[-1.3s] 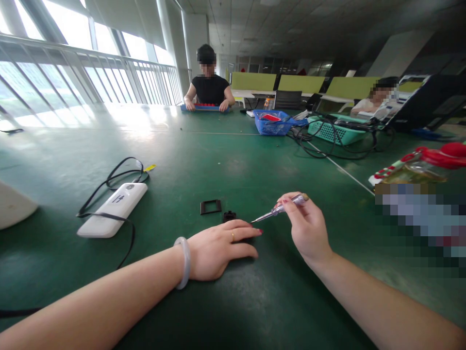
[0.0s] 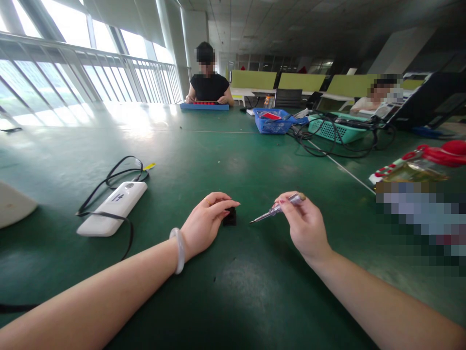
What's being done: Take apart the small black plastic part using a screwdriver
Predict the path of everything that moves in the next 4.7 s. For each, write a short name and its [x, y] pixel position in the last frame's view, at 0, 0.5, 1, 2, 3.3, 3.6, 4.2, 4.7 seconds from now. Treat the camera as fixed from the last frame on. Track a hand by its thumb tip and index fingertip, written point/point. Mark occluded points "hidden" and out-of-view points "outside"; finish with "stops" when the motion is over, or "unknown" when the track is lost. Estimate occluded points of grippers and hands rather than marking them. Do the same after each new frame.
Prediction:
clear-handled screwdriver: [277, 209] [277, 209] [277, 211] [277, 210] [277, 212] [278, 214] [264, 230] [256, 246]
black rectangular plastic frame: hidden hidden hidden [234, 204] [230, 213] [230, 213] stops
left hand: [224, 209]/[238, 206] [228, 210]/[237, 208] [225, 210]/[236, 209] [228, 212]/[235, 193] [231, 220]/[235, 200] [230, 222]/[234, 202] [231, 224]/[234, 200] [230, 222]/[235, 207]
right hand: [280, 199]/[276, 203] [280, 199]/[276, 204] [279, 200]/[276, 204] [279, 201]/[276, 205] [279, 204]/[276, 209] [277, 206]/[274, 211] [263, 237]/[257, 232] [253, 260]/[247, 255]

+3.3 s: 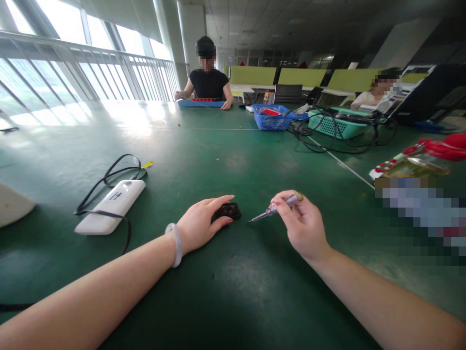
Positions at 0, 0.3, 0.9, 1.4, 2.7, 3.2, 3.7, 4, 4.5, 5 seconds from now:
clear-handled screwdriver: [275, 209] [276, 210] [262, 227] [253, 243] [263, 215] [264, 210] [265, 203] [259, 207] [258, 219] [258, 231]
right hand: [277, 201]/[274, 206] [275, 203]/[272, 207] [261, 234]/[255, 229] [251, 257]/[244, 252] [264, 220]/[259, 217] [264, 211]/[260, 210] [271, 196]/[269, 197] [265, 202]/[262, 202] [257, 226]/[253, 224] [255, 240]/[249, 239]

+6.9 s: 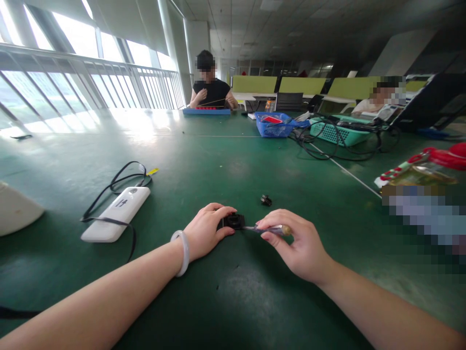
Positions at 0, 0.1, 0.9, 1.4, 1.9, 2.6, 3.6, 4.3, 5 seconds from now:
clear-handled screwdriver: [267, 229] [264, 233] [279, 202] [285, 202] [284, 212] [282, 215] stops
black rectangular plastic frame: [232, 222] [233, 221] [223, 206] [222, 209] [216, 207] stops
small black insert with metal contacts: [267, 200] [267, 200] [265, 201] [263, 212] hidden hidden hidden hidden hidden
left hand: [232, 229]/[236, 213] [232, 229]/[236, 212] [221, 210]/[226, 197] [223, 212]/[229, 199] [251, 274]/[263, 262] [229, 216]/[245, 214] [222, 219]/[244, 218] [231, 220]/[243, 220] [236, 224]/[245, 221]
right hand: [263, 233]/[259, 231] [259, 239]/[256, 236] [278, 201]/[276, 200] [284, 199]/[282, 200] [285, 204]/[282, 209] [282, 207]/[278, 212] stops

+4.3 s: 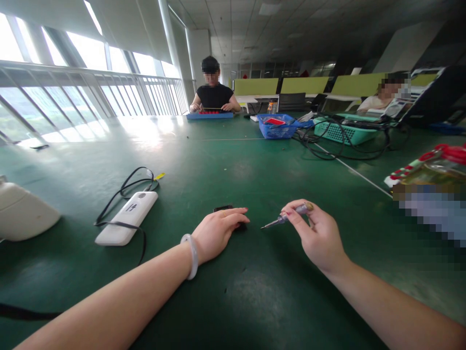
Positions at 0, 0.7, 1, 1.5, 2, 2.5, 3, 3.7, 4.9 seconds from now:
clear-handled screwdriver: [287, 217] [287, 217] [287, 217] [287, 217] [288, 218] [287, 221] [286, 226] [270, 241] [272, 234]
black rectangular plastic frame: [224, 209] [224, 209] [227, 209] [234, 209] [242, 221] [244, 223] [243, 224] [240, 223] [239, 218]
left hand: [237, 223]/[249, 223] [242, 227]/[251, 223] [227, 215]/[237, 204] [234, 216]/[237, 201] [242, 228]/[250, 212] [244, 231]/[253, 214] [242, 230]/[250, 214] [241, 233]/[244, 211] [239, 226]/[242, 211]
right hand: [288, 210]/[284, 215] [286, 210]/[283, 214] [288, 210]/[284, 214] [287, 210]/[285, 216] [288, 210]/[285, 216] [285, 216]/[283, 221] [282, 223]/[281, 228] [267, 249]/[260, 244] [269, 241]/[263, 236]

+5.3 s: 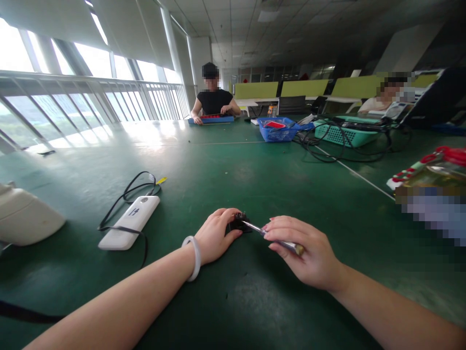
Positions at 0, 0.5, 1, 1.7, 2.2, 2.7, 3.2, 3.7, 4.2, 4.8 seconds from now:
clear-handled screwdriver: [273, 236] [276, 227] [278, 225] [275, 232] [274, 238] [274, 241] [268, 244] [269, 231] stops
right hand: [272, 244]/[265, 240] [275, 234]/[268, 231] [276, 230]/[271, 226] [272, 236]/[267, 233] [271, 242]/[265, 240] [269, 244]/[262, 243] [264, 252]/[258, 249] [266, 233]/[263, 232] [266, 230]/[263, 230] [269, 233]/[265, 231]

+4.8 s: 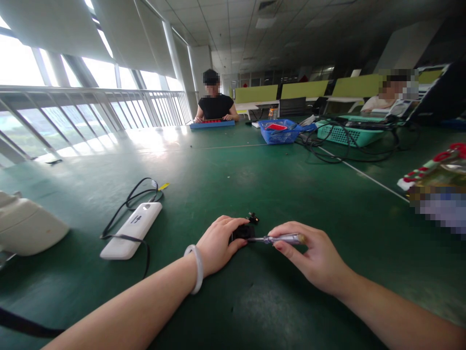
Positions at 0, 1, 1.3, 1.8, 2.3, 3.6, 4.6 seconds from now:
clear-handled screwdriver: [276, 239] [277, 221] [278, 221] [277, 224] [282, 229] stops
black rectangular plastic frame: [243, 231] [232, 221] hidden hidden hidden [219, 220] hidden
black square plastic housing: [245, 233] [243, 232] [243, 232] hidden hidden hidden [235, 229]
small black insert with metal contacts: [253, 219] [253, 218] [253, 220] [251, 225] hidden [252, 249] hidden
left hand: [245, 240]/[249, 223] [225, 222]/[237, 216] [230, 222]/[236, 214] [242, 238]/[253, 227] [248, 247]/[255, 222] [251, 258]/[259, 249] [227, 223]/[235, 217]
right hand: [275, 241]/[270, 238] [278, 226]/[271, 221] [278, 227]/[271, 223] [279, 228]/[272, 226] [284, 230]/[279, 232] [282, 225]/[277, 229] [282, 227]/[277, 230]

